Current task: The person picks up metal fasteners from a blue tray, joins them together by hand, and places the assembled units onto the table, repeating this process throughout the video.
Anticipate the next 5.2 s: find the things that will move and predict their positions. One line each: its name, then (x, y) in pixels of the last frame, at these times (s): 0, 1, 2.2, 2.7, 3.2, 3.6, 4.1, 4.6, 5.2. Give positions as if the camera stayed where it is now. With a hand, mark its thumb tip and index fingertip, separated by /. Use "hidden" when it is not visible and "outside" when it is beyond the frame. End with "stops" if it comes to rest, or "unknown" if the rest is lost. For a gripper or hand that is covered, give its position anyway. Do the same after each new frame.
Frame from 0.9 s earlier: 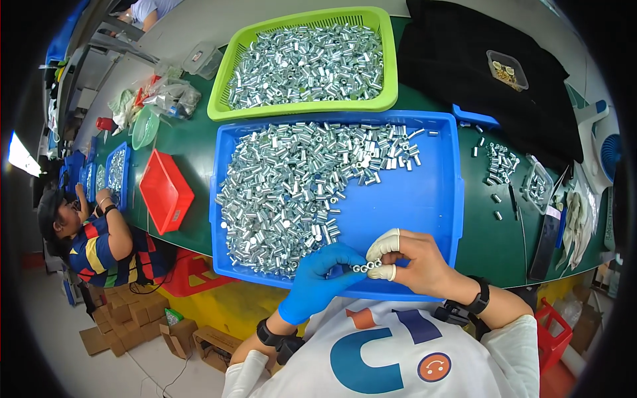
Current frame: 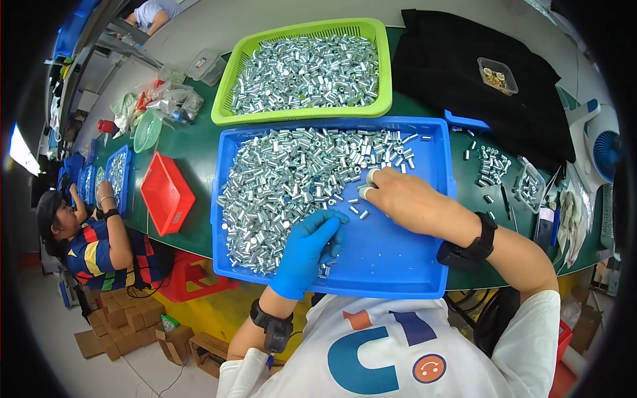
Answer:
silver metal fastener: hidden (349, 225) (349, 225) (349, 225) (350, 223) (353, 201) hidden hidden hidden
silver metal fastener: hidden hidden hidden hidden hidden (377, 196) hidden hidden (390, 217)
left hand: (336, 218)/(346, 220) (335, 227)/(338, 228) (347, 273)/(346, 256) (338, 223)/(336, 229) (356, 228)/(347, 223) (353, 209)/(357, 203) (351, 184)/(358, 173) (352, 198)/(365, 195) (369, 223)/(374, 207)
right hand: (382, 202)/(371, 191) (380, 232)/(375, 225) (360, 276)/(355, 259) (375, 203)/(369, 190) (391, 217)/(380, 207) (396, 203)/(388, 192) (390, 200)/(376, 197) (404, 207)/(400, 194) (393, 225)/(392, 212)

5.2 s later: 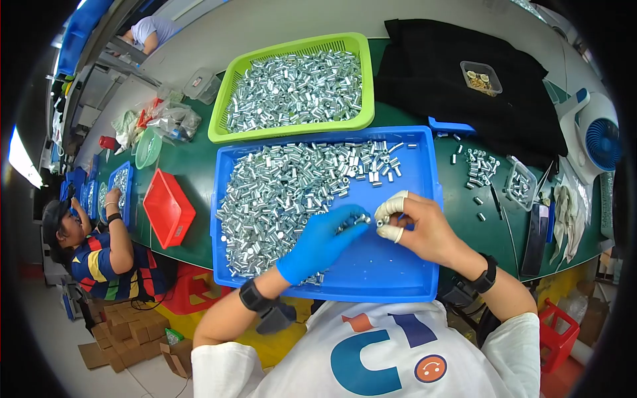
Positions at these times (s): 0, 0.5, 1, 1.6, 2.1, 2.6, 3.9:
bunch of silver metal fasteners: (356, 221) (350, 273) (341, 266) (341, 260) hidden hidden hidden
silver metal fastener: (380, 223) (364, 269) hidden hidden hidden hidden hidden
silver metal fastener: hidden hidden hidden hidden (354, 242) hidden (357, 273)
left hand: (361, 230)/(365, 215) (349, 278)/(353, 268) (348, 246)/(355, 248) (342, 230)/(355, 247) (335, 227)/(339, 236) (352, 257)/(337, 252) (353, 281)/(356, 267)
right hand: (383, 231)/(382, 219) (364, 279)/(365, 265) (357, 262)/(348, 239) (407, 174)/(398, 163) (392, 207)/(382, 197) (399, 223)/(398, 215) (368, 282)/(366, 269)

